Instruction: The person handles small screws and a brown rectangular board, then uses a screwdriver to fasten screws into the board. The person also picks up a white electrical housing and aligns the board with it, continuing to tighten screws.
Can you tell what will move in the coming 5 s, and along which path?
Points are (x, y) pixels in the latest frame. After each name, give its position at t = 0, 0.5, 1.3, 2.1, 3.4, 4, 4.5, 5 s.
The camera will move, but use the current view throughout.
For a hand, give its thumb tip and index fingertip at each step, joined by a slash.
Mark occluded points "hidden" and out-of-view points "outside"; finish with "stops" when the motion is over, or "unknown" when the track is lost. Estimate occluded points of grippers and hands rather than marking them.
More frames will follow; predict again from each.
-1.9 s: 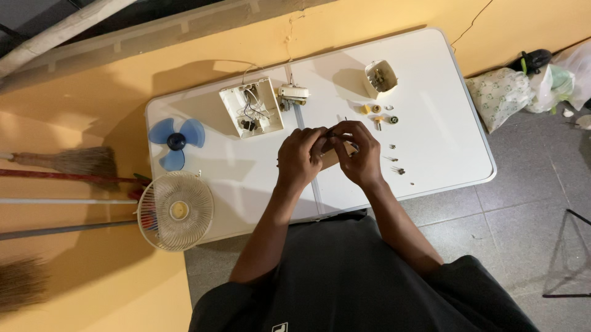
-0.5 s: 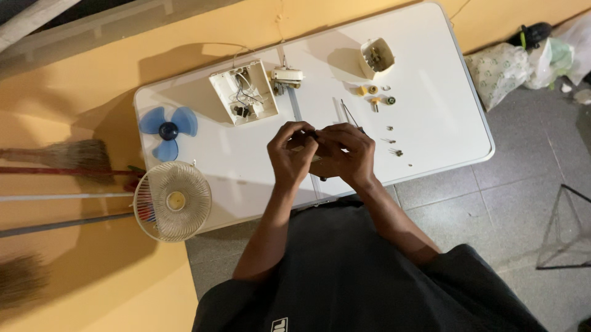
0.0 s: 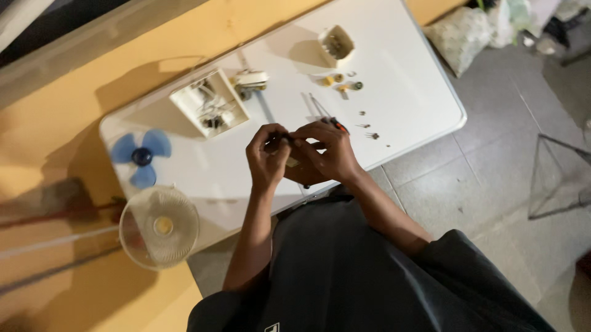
brown rectangular board: (304, 168) (340, 153) (305, 183) (299, 196) (296, 197) (293, 197) (294, 199) (292, 202)
small metal screw: (388, 146) hidden hidden hidden (291, 138) (288, 139) hidden hidden
left hand: (285, 140)/(286, 132) (317, 134)/(318, 126) (280, 135)/(295, 128) (278, 140)/(272, 97) (278, 143)/(263, 94) (274, 143)/(258, 96) stops
right hand: (301, 141)/(295, 132) (379, 151)/(379, 146) (388, 151)/(386, 154) (292, 140)/(294, 133) (291, 141)/(295, 134) (291, 144)/(291, 134) (289, 140)/(290, 136) (286, 139)/(288, 134)

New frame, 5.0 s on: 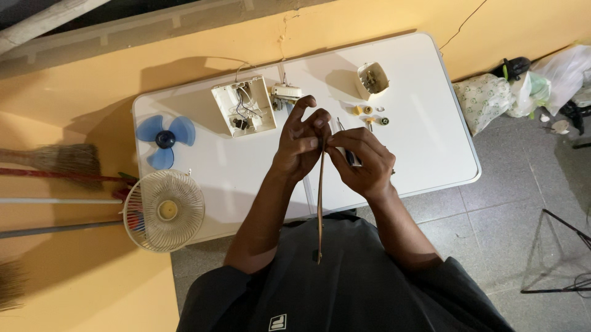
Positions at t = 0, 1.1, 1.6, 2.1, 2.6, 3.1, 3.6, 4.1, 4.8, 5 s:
brown rectangular board: (320, 203) (323, 199) (321, 198) (321, 199) (319, 200) (318, 198) (322, 160) (306, 136) (303, 152) (300, 163)
left hand: (317, 143)/(313, 103) (319, 148)/(314, 105) (316, 147)/(311, 104) (321, 150)/(313, 107) (317, 148)/(311, 107) (316, 150)/(311, 107) (291, 126)/(284, 116) (259, 142)/(256, 130) (287, 173)/(288, 165) (287, 182)/(286, 176)
right hand: (328, 144)/(334, 139) (333, 143)/(336, 144) (332, 147)/(334, 143) (340, 143)/(335, 142) (331, 151)/(335, 142) (331, 143)/(332, 143) (363, 117)/(343, 131) (343, 139)/(348, 122) (328, 148)/(329, 132) (324, 164)/(324, 151)

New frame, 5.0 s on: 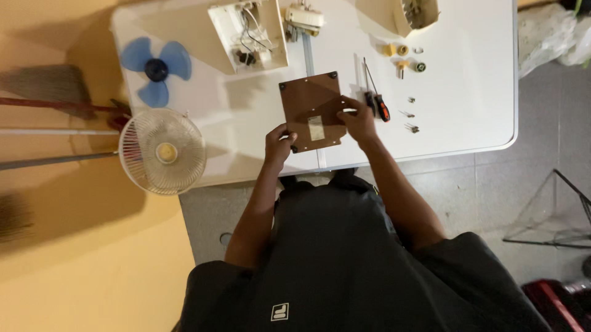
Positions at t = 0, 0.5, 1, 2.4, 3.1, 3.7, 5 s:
brown rectangular board: (313, 112) (308, 121) (313, 123) (309, 129) (309, 130) (305, 128) (304, 126)
screwdriver with orange and black handle: (378, 98) (378, 98) (373, 92) (348, 137) (361, 112) (355, 134) (346, 126)
left hand: (296, 133)/(296, 126) (296, 139)/(289, 135) (290, 135)/(319, 115) (277, 127)/(289, 100) (308, 148)/(280, 127) (314, 154)/(311, 119) (330, 147)/(332, 119)
right hand: (341, 115)/(343, 99) (328, 129)/(334, 110) (377, 113)/(377, 103) (347, 149)/(337, 147) (364, 122)/(360, 117) (362, 139)/(363, 135) (355, 131)/(351, 113)

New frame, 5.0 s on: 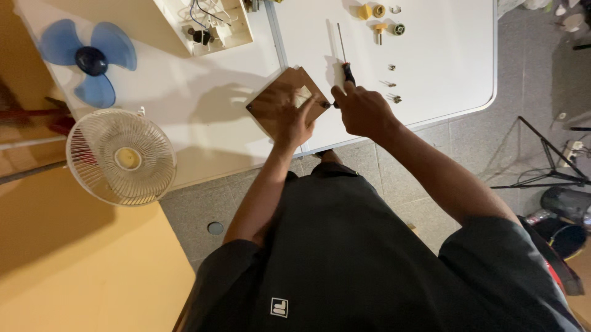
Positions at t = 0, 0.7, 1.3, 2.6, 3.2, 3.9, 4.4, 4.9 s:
left hand: (316, 123)/(315, 93) (329, 111)/(328, 108) stops
right hand: (345, 107)/(339, 87) (335, 126)/(346, 99) (334, 120)/(349, 115) (340, 115)/(348, 90) (350, 112)/(345, 110) (348, 115)/(350, 111) (346, 111)/(342, 102) (337, 119)/(332, 102)

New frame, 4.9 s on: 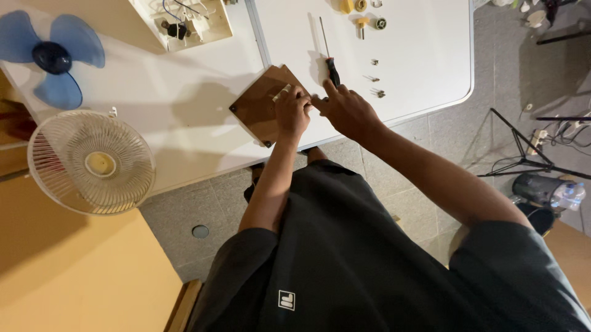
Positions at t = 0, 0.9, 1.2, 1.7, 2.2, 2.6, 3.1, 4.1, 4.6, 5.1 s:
brown rectangular board: (268, 104) (267, 104) (270, 104) (277, 106) (271, 104) (262, 103) (260, 107) (253, 105) stops
screwdriver with orange and black handle: (319, 103) (321, 103) (328, 100) (297, 111) (287, 92) (253, 80) (275, 78) (318, 95) stops
left hand: (313, 106)/(309, 103) (313, 106)/(311, 103) (316, 110)/(311, 101) (253, 105)/(245, 85) (249, 119)/(240, 113) (264, 132)/(262, 133) (266, 124)/(257, 125) (301, 100)/(295, 99) stops
right hand: (321, 113)/(316, 95) (325, 108)/(334, 101) (326, 103)/(352, 110) (317, 109)/(307, 117) (309, 90)/(301, 96) (261, 70)/(271, 84) (288, 75)/(296, 76) (324, 103)/(329, 93) (323, 103)/(327, 92) (324, 97)/(326, 90)

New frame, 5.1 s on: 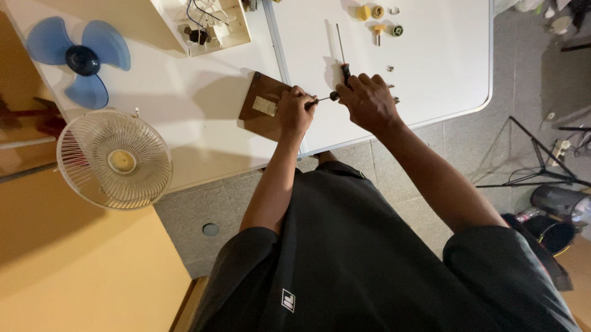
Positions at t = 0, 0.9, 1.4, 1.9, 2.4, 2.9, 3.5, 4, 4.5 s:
right hand: (341, 100)/(344, 93) (324, 105)/(338, 98) (325, 108)/(345, 101) (328, 112)/(343, 102) (327, 110)/(345, 99) (332, 107)/(347, 99) (340, 115)/(344, 94) (337, 116)/(339, 93) (334, 109)/(341, 92)

